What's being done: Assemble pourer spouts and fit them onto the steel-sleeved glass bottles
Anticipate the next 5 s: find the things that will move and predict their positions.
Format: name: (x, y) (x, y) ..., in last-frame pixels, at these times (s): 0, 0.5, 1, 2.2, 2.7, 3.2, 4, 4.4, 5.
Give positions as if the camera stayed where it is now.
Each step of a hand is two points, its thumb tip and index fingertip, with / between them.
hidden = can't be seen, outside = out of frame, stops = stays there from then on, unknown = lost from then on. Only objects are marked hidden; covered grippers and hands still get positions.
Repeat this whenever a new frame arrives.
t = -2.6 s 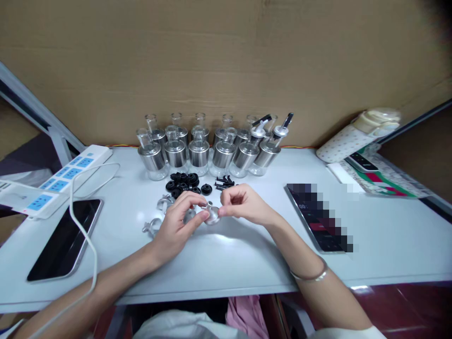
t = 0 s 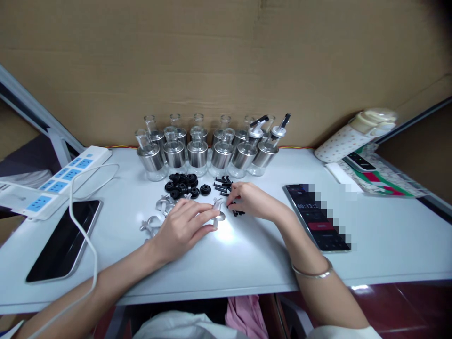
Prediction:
silver pourer spout body: (218, 212) (219, 212) (219, 211) (221, 211) (228, 195) (233, 189) (210, 191) (210, 195) (209, 201)
small black spout plug: (230, 203) (228, 195) (227, 199) hidden (239, 186) (246, 182) hidden hidden hidden
black ribbed stopper: hidden hidden hidden hidden (180, 192) (179, 191) (197, 196) (197, 196) (198, 201)
left hand: (213, 225)/(217, 215) (213, 225)/(218, 215) (212, 225)/(219, 215) (215, 232)/(222, 217) (177, 188)/(182, 185) (182, 193)/(184, 188) (189, 190)/(191, 202) (197, 198)/(194, 204) (198, 202)/(199, 207)
right hand: (232, 206)/(226, 208) (227, 195)/(227, 196) (226, 197)/(227, 199) (228, 196)/(219, 206) (240, 176)/(228, 187) (245, 172)/(234, 184) (217, 191)/(211, 189) (210, 201)/(213, 195) (208, 208)/(210, 202)

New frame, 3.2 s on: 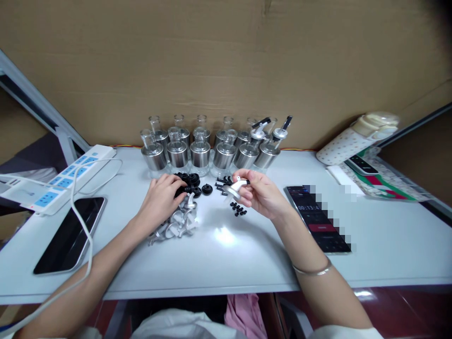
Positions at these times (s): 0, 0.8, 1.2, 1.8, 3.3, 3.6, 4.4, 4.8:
silver pourer spout body: (235, 188) (212, 190) (212, 194) (211, 199) (207, 211) (206, 212) (205, 214) (204, 193)
black ribbed stopper: (182, 190) (200, 194) (200, 195) (200, 199) (206, 204) (204, 209) (202, 206) (205, 200)
left hand: (184, 192)/(186, 187) (192, 188)/(193, 200) (200, 196)/(196, 202) (201, 200)/(201, 205) (199, 209)/(190, 211) (200, 215)/(186, 206) (200, 211)/(184, 204) (205, 212)/(198, 194)
right hand: (247, 171)/(236, 183) (219, 189)/(214, 188) (212, 200)/(215, 194) (210, 206)/(212, 200) (206, 213)/(200, 199) (206, 218)/(203, 206) (207, 214)/(198, 203) (210, 207)/(204, 194)

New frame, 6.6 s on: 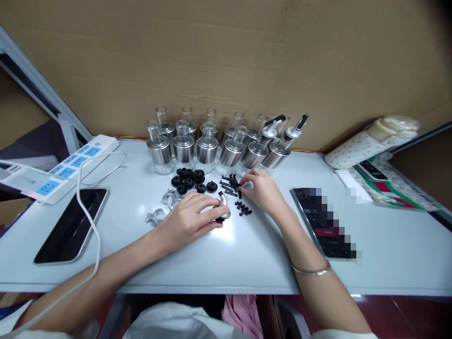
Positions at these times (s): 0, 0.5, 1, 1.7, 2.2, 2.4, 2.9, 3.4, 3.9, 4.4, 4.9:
silver pourer spout body: (224, 208) (224, 207) (220, 199) (219, 198) (218, 195) (219, 196) (212, 193) (211, 192) (214, 194) (232, 181) (252, 119)
black ribbed stopper: (220, 219) (220, 217) (216, 210) (215, 209) (215, 209) (216, 210) (212, 206) (211, 206) (214, 206) (230, 164) (245, 127)
black spout lever: (237, 186) (239, 179) (221, 184) (219, 184) (219, 185) (219, 186) (212, 183) (212, 182) (211, 183) (234, 168) (264, 109)
left hand: (222, 223)/(226, 212) (221, 221)/(226, 209) (218, 213)/(221, 201) (217, 213)/(221, 199) (215, 214)/(220, 198) (217, 215)/(220, 200) (209, 208)/(216, 195) (212, 208)/(215, 196) (211, 208)/(215, 199) (214, 215)/(209, 214) (240, 289)/(211, 284)
right hand: (242, 187)/(240, 187) (242, 178)/(240, 180) (228, 190)/(224, 190) (226, 192)/(223, 190) (226, 191)/(225, 191) (227, 192)/(225, 193) (209, 210)/(213, 187) (210, 205)/(211, 190) (207, 209)/(213, 182) (224, 192)/(217, 186) (237, 136)/(243, 106)

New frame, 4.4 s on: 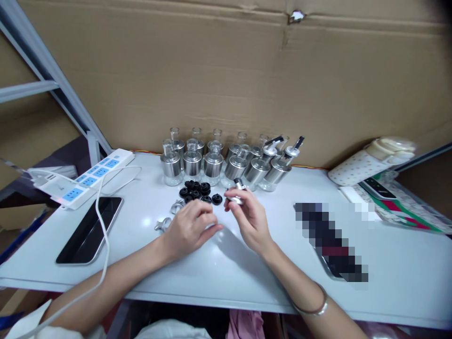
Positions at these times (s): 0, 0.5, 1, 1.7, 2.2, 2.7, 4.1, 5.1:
silver pourer spout body: (237, 194) (254, 140) (286, 136) (252, 182) (253, 181) (248, 191) (239, 199) (243, 195)
black ribbed stopper: (235, 178) (248, 147) (277, 144) (249, 190) (250, 190) (247, 201) (236, 210) (239, 210)
black spout lever: (239, 183) (264, 133) (309, 119) (258, 168) (258, 170) (247, 177) (241, 186) (245, 182)
steel-sleeved glass bottle: (236, 169) (234, 166) (244, 163) (231, 237) (233, 243) (235, 246) (228, 253) (232, 248)
left hand: (220, 224)/(216, 224) (245, 302)/(215, 297) (252, 282)/(235, 272) (236, 286)/(244, 264) (238, 290)/(248, 268) (239, 293)/(245, 268) (241, 294)/(241, 276) (246, 284)/(242, 256)
right hand: (230, 203)/(223, 198) (241, 154)/(246, 129) (260, 141)/(279, 118) (245, 195)/(245, 176) (258, 192)/(250, 171) (245, 211)/(243, 189) (230, 214)/(243, 206) (237, 266)/(222, 218)

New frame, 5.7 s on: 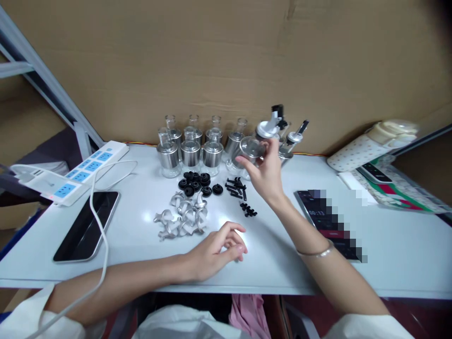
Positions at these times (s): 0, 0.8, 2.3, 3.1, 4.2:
silver pourer spout body: (268, 126) (248, 131) stops
black spout lever: (278, 111) (252, 122) stops
steel-sleeved glass bottle: (250, 153) (237, 157) stops
silver pourer spout body: (198, 201) (198, 201) (221, 190) (226, 214) (224, 208)
left hand: (246, 247)/(245, 235) (247, 257)/(248, 251) (240, 226)/(240, 228) (235, 218)/(233, 221) (229, 210)/(226, 224)
right hand: (236, 157)/(254, 138) (232, 173)/(226, 160) (227, 189)/(228, 192) (227, 205)/(228, 209) (246, 213)/(244, 212)

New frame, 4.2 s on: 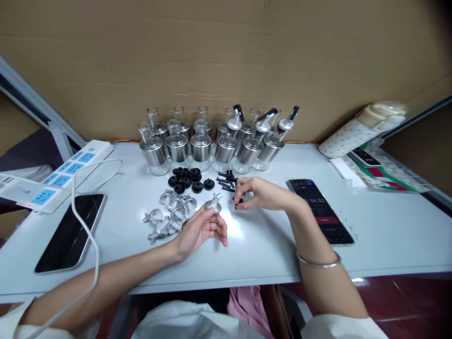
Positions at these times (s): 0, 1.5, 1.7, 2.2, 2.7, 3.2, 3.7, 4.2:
silver pourer spout body: (213, 204) (225, 213) (235, 193) (239, 177) (235, 172) (232, 173) (227, 175) (207, 183)
small black spout plug: (236, 205) (235, 199) (240, 191) (251, 170) (247, 168) hidden hidden hidden
black ribbed stopper: hidden hidden hidden hidden hidden (185, 189) (180, 190) (205, 196)
left hand: (218, 206)/(216, 220) (221, 222)/(227, 232) (205, 200)/(202, 203) (190, 183)/(195, 174) (188, 181)/(192, 184) (194, 191)/(191, 185) (193, 183)/(194, 178) (203, 195)/(198, 193)
right hand: (238, 207)/(235, 206) (239, 201)/(226, 207) (247, 178)/(235, 189) (250, 162)/(238, 171) (241, 161)/(236, 166) (239, 163)/(233, 167) (233, 169)/(229, 170) (209, 194)/(210, 193)

